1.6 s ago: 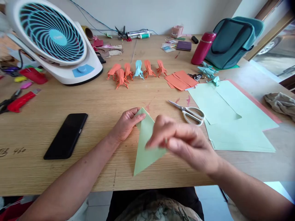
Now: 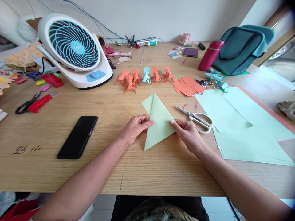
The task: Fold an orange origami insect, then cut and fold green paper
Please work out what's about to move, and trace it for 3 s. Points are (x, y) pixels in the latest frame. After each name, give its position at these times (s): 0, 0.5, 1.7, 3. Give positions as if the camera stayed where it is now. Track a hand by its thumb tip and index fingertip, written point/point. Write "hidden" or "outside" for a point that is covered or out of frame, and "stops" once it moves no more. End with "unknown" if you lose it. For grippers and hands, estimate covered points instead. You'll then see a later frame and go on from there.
folded light green paper: (157, 121) (155, 121) hidden (137, 113)
white-handled scissors: (196, 118) (196, 118) (178, 131) (171, 149)
left hand: (156, 123)/(151, 126) (156, 122)/(158, 125) unknown
right hand: (169, 120)/(172, 133) (172, 120)/(170, 134) (173, 130)/(170, 139) (169, 145)/(162, 163)

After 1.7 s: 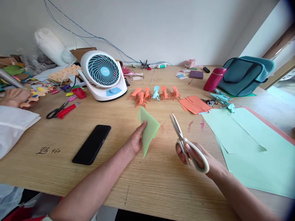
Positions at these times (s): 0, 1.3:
white-handled scissors: (187, 147) (180, 164)
right hand: (181, 145)/(178, 155) (178, 159)/(170, 178)

